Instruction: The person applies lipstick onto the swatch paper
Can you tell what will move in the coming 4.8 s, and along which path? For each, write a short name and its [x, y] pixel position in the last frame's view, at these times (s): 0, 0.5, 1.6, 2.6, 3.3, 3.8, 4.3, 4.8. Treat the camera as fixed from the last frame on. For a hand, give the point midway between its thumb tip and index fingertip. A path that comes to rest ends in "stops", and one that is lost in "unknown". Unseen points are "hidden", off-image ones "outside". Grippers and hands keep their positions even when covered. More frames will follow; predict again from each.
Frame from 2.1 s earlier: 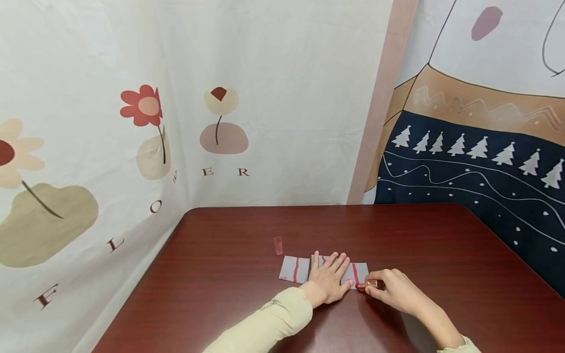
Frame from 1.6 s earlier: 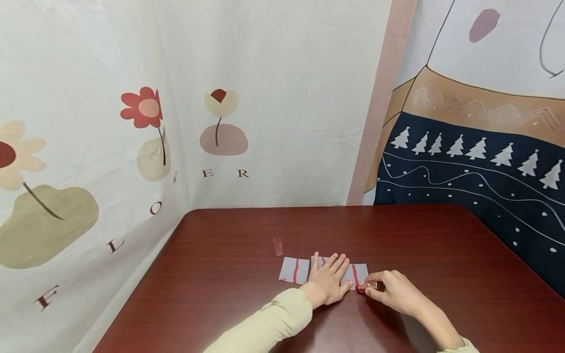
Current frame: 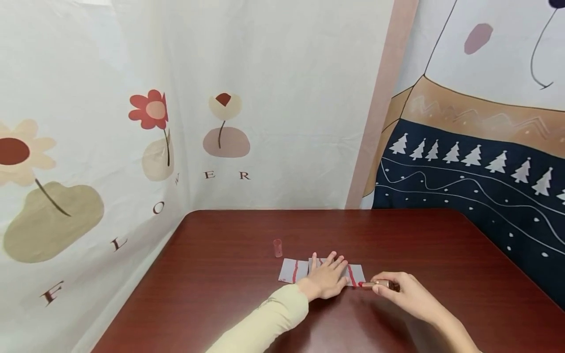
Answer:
gold tube of red lipstick: [379, 284] [371, 263] [336, 267] [335, 275] [335, 277] [332, 280] [330, 289] [340, 284]
left hand: [341, 270] [340, 269] [330, 261] [328, 266] [313, 265] [317, 267] [317, 275] [278, 250]
right hand: [365, 286] [365, 266] [334, 280] [334, 287] [334, 288] [331, 293] [328, 301] [336, 296]

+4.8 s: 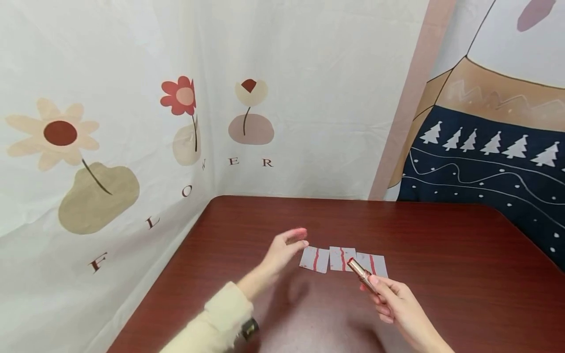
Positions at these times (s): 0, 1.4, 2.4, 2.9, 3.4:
gold tube of red lipstick: [363, 275] [364, 272] [353, 278] [350, 277] [349, 229]
translucent pink lipstick cap: hidden [314, 252] [331, 273] [340, 275] [338, 219]
left hand: [300, 238] [306, 256] [326, 278] [337, 279] [336, 228]
right hand: [358, 286] [363, 282] [353, 286] [347, 284] [387, 280]

